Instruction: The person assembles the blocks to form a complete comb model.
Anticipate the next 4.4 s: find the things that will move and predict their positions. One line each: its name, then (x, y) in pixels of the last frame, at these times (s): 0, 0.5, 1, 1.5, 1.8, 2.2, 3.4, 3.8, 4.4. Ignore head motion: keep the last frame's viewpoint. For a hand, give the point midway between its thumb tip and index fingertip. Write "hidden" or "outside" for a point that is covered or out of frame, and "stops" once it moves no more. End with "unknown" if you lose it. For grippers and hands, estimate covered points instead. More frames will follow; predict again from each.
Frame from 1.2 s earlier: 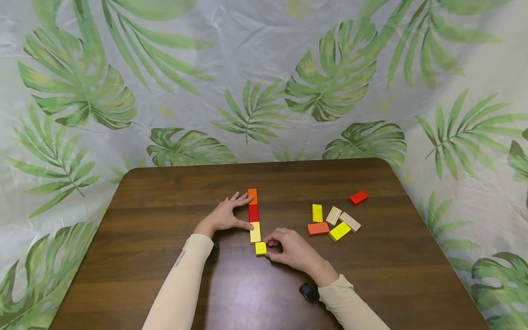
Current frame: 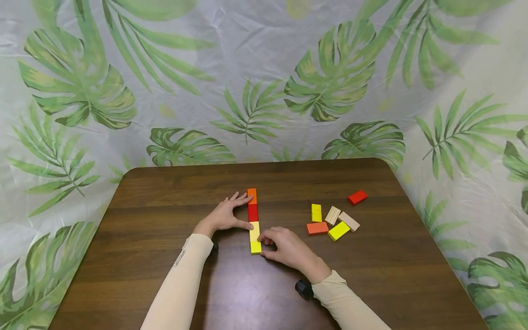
right hand: (266, 247) (266, 247) (266, 247) (266, 247) (265, 248) (265, 248) (292, 232) (317, 227) (321, 230)

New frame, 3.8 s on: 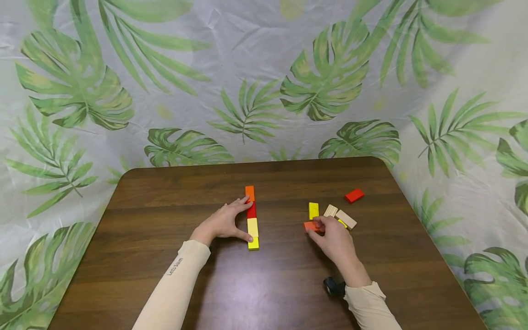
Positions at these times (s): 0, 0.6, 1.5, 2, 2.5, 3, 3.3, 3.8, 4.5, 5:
salmon-orange rectangular block: (314, 226) (313, 226) (306, 230) (306, 229) (304, 230) (302, 229) (302, 229) (302, 229) (290, 232) (278, 242)
right hand: (314, 225) (318, 228) (311, 232) (312, 232) (310, 232) (307, 230) (309, 231) (311, 232) (299, 233) (286, 243)

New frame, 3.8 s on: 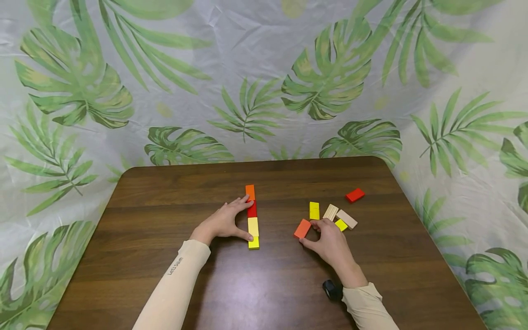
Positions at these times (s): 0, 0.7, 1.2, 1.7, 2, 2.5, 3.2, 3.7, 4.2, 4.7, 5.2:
salmon-orange rectangular block: (303, 229) (291, 232) (278, 242) (268, 252) (262, 255) (258, 256) stops
right hand: (311, 232) (299, 233) (287, 243) (276, 250) (271, 253) (266, 254) stops

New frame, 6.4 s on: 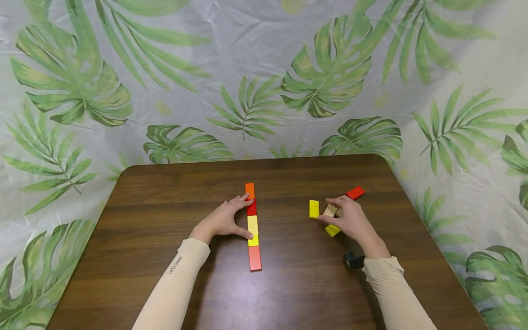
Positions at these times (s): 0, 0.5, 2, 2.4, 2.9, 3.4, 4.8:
striped natural wood block: (330, 212) (330, 211) (329, 207) (322, 209) (312, 217) (297, 231) (260, 278)
right hand: (328, 209) (336, 209) (335, 207) (327, 210) (318, 218) (302, 231) (266, 276)

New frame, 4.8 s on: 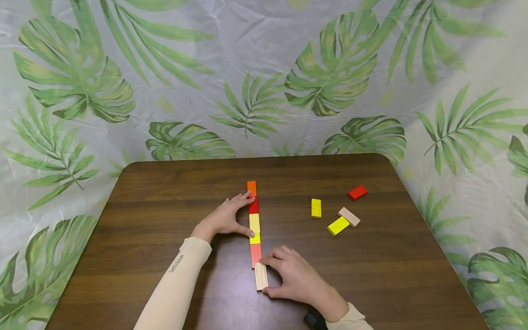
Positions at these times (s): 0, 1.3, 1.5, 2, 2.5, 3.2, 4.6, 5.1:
right hand: (268, 275) (264, 278) (264, 278) (263, 278) (263, 279) (269, 269) (324, 206) (319, 205)

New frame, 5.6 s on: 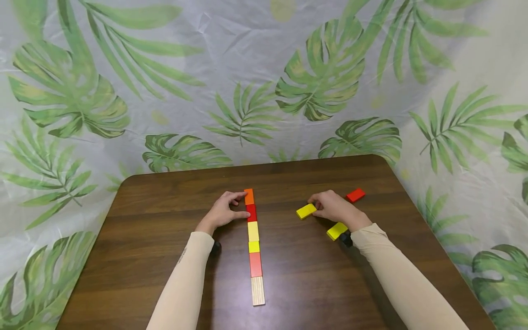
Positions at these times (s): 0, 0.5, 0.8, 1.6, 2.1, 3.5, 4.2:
yellow rectangular block: (306, 211) (297, 202) (286, 196) (268, 191) (263, 190) stops
right hand: (315, 208) (307, 202) (297, 197) (278, 191) (273, 191) (274, 190) (296, 186)

